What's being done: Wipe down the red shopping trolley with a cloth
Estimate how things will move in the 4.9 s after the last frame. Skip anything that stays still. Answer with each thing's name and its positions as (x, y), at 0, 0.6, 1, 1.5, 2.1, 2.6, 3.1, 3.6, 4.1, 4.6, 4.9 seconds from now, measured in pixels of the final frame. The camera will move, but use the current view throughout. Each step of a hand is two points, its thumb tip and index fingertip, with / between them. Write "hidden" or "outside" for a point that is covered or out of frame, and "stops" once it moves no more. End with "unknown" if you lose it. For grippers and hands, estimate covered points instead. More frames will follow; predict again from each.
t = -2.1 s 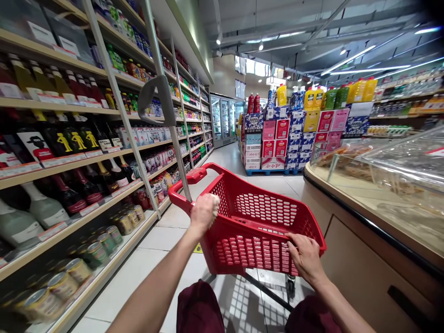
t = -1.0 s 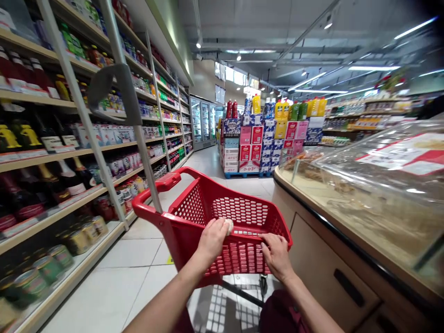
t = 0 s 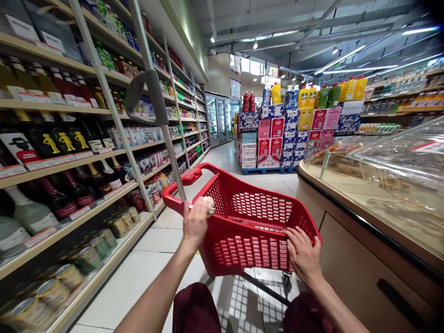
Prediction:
small white cloth: (208, 205) (241, 218) (246, 219) (238, 220) (278, 227) (310, 226) (281, 223) (280, 223) (307, 226) (269, 223) (307, 225)
left hand: (210, 214)/(217, 203) (228, 223)/(237, 213) (236, 224)/(244, 215) (221, 217)/(222, 214) (225, 219)/(227, 215) (229, 222)/(233, 215) (230, 224)/(233, 214) (230, 227)/(233, 214) (232, 229)/(235, 214) (236, 232)/(239, 214) (236, 233)/(239, 215)
right hand: (290, 244)/(285, 232) (289, 243)/(284, 232) (290, 243)/(284, 232) (245, 226)/(236, 217) (282, 237)/(272, 224) (314, 238)/(305, 224) (295, 236)/(284, 221) (294, 238)/(282, 223) (302, 236)/(293, 218) (288, 235)/(275, 220) (310, 238)/(300, 220)

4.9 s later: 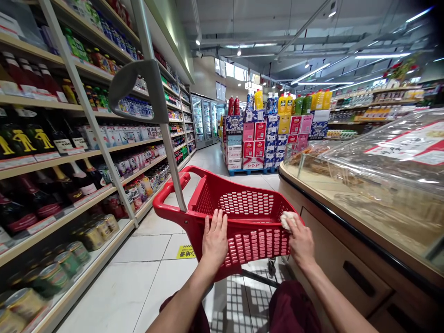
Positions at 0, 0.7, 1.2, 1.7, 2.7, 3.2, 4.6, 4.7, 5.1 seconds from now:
small white cloth: (287, 220) (286, 219) (247, 220) (261, 219) (159, 151) (173, 203) (193, 219) (201, 244) (216, 246)
left hand: (223, 234)/(226, 215) (225, 235)/(227, 216) (227, 236)/(228, 217) (212, 233)/(215, 214) (172, 229)/(182, 207) (173, 230)/(182, 207) (175, 228)/(184, 205) (174, 229)/(184, 206) (178, 228)/(184, 206)
right hand: (290, 232)/(281, 216) (286, 230)/(277, 215) (266, 231)/(252, 220) (266, 230)/(255, 216) (179, 172)/(156, 165) (182, 202)/(163, 200) (201, 240)/(190, 233) (205, 248)/(194, 245) (221, 248)/(209, 245)

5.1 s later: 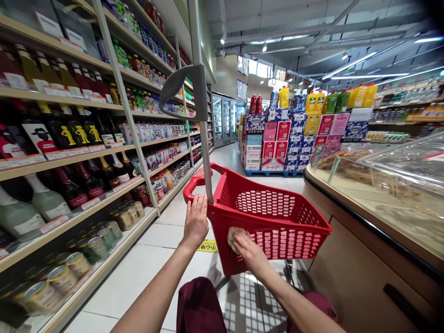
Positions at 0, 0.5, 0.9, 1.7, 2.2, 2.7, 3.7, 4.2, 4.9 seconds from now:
small white cloth: (236, 239) (256, 231) (271, 228) (291, 224) (301, 246) (325, 227) (279, 236) (263, 222) (242, 220)
left hand: (201, 217)/(208, 198) (231, 220)/(237, 206) (238, 223)/(243, 207) (255, 230)/(260, 213) (260, 231)/(267, 214) (264, 235)/(271, 216) (249, 242)/(253, 225) (236, 241)/(241, 222) (219, 243)/(224, 221)
right hand: (241, 242)/(230, 238) (264, 240)/(253, 231) (279, 243)/(269, 233) (300, 245)/(290, 232) (309, 250)/(298, 239) (335, 250)/(323, 233) (289, 246)/(277, 233) (272, 239)/(262, 228) (251, 236)/(239, 227)

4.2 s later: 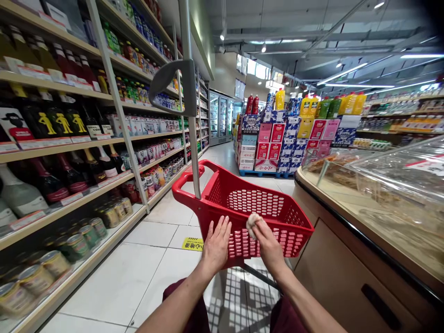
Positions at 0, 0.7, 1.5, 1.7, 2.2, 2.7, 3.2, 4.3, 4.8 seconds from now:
small white cloth: (253, 225) (232, 222) (201, 242) (199, 215) (208, 203) (235, 210) (279, 215) (287, 218) (306, 220)
left hand: (225, 244)/(231, 224) (207, 245)/(214, 223) (187, 245)/(191, 222) (184, 246)/(188, 222) (196, 226)/(197, 204) (215, 222)/(220, 203) (230, 226)/(237, 207) (235, 227)/(239, 210) (236, 229)/(240, 210)
right hand: (261, 242)/(251, 230) (240, 238)/(229, 229) (207, 237)/(196, 229) (204, 231)/(195, 220) (217, 210)/(208, 200) (248, 221)/(237, 210) (280, 228)/(270, 210) (297, 230)/(287, 217) (301, 231)/(294, 215)

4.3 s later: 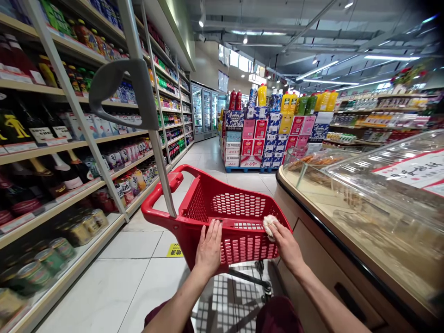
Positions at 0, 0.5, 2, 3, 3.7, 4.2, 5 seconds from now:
small white cloth: (270, 226) (287, 228) (276, 229) (267, 230) (233, 229) (222, 230) (275, 229)
left hand: (218, 244)/(222, 224) (219, 246)/(223, 225) (221, 250)/(225, 227) (209, 248)/(216, 225) (176, 244)/(179, 220) (168, 242)/(171, 217) (217, 246)/(223, 226)
right hand: (279, 238)/(270, 225) (283, 239)/(276, 223) (276, 241)/(267, 224) (264, 242)/(253, 223) (235, 239)/(223, 222) (221, 238)/(209, 224) (274, 241)/(267, 225)

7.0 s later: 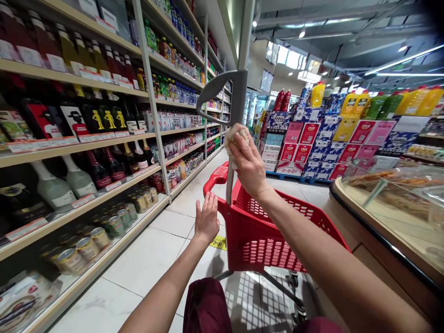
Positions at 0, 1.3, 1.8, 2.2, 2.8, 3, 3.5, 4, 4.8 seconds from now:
small white cloth: (236, 141) (254, 217) (270, 248) (290, 259) (316, 250) (329, 258) (345, 258) (320, 269) (285, 249)
left hand: (213, 218)/(217, 197) (237, 245)/(245, 225) (254, 248)/(262, 230) (271, 253)/(279, 237) (300, 262)/(309, 248) (305, 265)/(314, 250) (314, 267)/(322, 253) (291, 257)/(301, 244) (261, 250)/(267, 233)
right hand: (238, 165)/(228, 149) (258, 241)/(251, 229) (275, 255)/(266, 243) (294, 265)/(285, 251) (321, 270)/(312, 253) (330, 277)/(322, 258) (352, 284)/(342, 260) (328, 280)/(316, 258) (288, 261)/(280, 246)

